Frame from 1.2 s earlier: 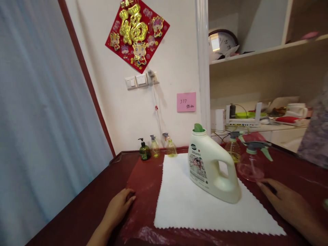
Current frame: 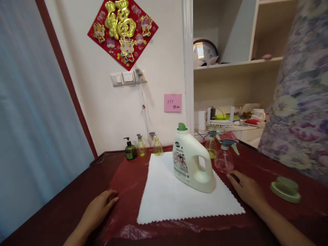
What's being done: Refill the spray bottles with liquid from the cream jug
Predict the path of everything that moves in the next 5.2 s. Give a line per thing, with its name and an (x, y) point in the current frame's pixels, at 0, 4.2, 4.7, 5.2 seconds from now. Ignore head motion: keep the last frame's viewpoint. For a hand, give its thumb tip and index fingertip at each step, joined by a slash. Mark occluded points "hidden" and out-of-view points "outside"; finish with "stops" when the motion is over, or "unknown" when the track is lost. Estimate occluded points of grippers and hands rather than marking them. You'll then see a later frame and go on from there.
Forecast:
translucent yellow spray bottle body: (157, 148) (160, 146) (159, 166) (161, 174)
grey and pink spray head with tube: (153, 135) (155, 133) (151, 146) (153, 153)
left hand: (117, 195)/(118, 194) (165, 147)/(160, 142) (163, 169)/(156, 157) (164, 177)/(159, 164)
right hand: (229, 175)/(227, 177) (227, 171)/(226, 170) (202, 160)/(205, 149) (198, 151)/(199, 148)

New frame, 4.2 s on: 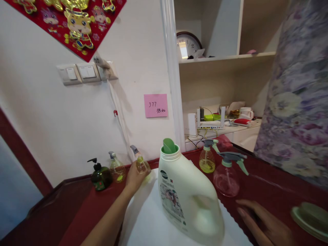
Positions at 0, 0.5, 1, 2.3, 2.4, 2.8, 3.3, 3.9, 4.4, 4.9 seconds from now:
cream jug with green spout: (186, 195) (186, 195) (182, 189) (171, 177) (171, 177) (171, 177) (171, 177) (171, 177) (171, 177) (165, 184)
translucent yellow spray bottle body: (143, 168) (139, 211) (143, 222) (146, 226) (146, 228) (145, 231) (146, 227) stops
grey and pink spray head with tube: (135, 151) (125, 177) (130, 186) (136, 188) (136, 189) (131, 188) (181, 175) (226, 245) stops
left hand: (150, 168)/(142, 161) (146, 217)/(136, 191) (148, 229)/(141, 201) (152, 238)/(146, 205) (152, 239)/(147, 205) (151, 238)/(146, 205) (150, 240)/(145, 206) (151, 237)/(145, 205) (150, 240)/(145, 206) outside/(146, 207)
right hand: (242, 210)/(237, 204) (208, 209)/(206, 179) (197, 183)/(196, 176) (186, 183)/(191, 172) (167, 199)/(169, 183) (131, 206)/(130, 193) (176, 199)/(174, 178) outside (202, 185)/(203, 167) (178, 167)/(187, 155)

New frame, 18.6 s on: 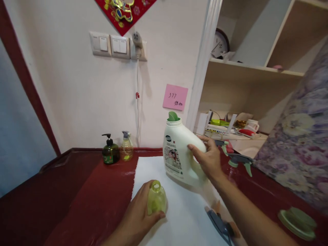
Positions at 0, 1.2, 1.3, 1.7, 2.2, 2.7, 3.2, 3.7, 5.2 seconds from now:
cream jug with green spout: (183, 154) (177, 150) stops
grey and pink spray head with tube: (221, 224) (220, 219) (222, 220) (252, 173) (180, 148) (153, 172) (155, 168) (152, 167) hidden
left hand: (159, 212)/(156, 183) (159, 200)/(152, 179) (159, 200)/(153, 179) (162, 207)/(156, 182) (161, 215)/(158, 184) (160, 214)/(160, 187) (156, 191)/(151, 173) (158, 183)/(152, 174) unknown
right hand: (189, 144)/(196, 138) (227, 236)/(221, 223) (231, 235)/(224, 224) (268, 176)/(230, 167) (190, 148)/(178, 152) (155, 172)/(152, 180) (157, 170)/(152, 177) (154, 174)/(153, 177) (154, 208)/(154, 187)

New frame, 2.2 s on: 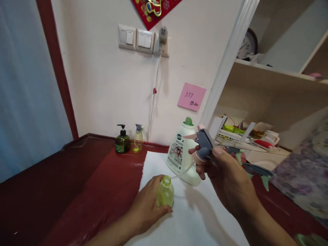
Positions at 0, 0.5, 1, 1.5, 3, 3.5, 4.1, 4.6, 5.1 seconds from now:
grey and pink spray head with tube: (203, 145) (167, 165) (168, 162) (165, 161) hidden (166, 166) (168, 171) (164, 166) (165, 164)
left hand: (167, 207)/(166, 179) (167, 206)/(169, 182) (166, 185)/(161, 167) (169, 177)/(162, 168) unknown
right hand: (213, 146)/(198, 149) (169, 165)/(164, 173) (170, 164)/(163, 170) (167, 167)/(165, 170) (163, 200)/(163, 180) (171, 192)/(168, 167) (169, 172)/(169, 166) (166, 175)/(165, 167) (165, 170)/(166, 168)

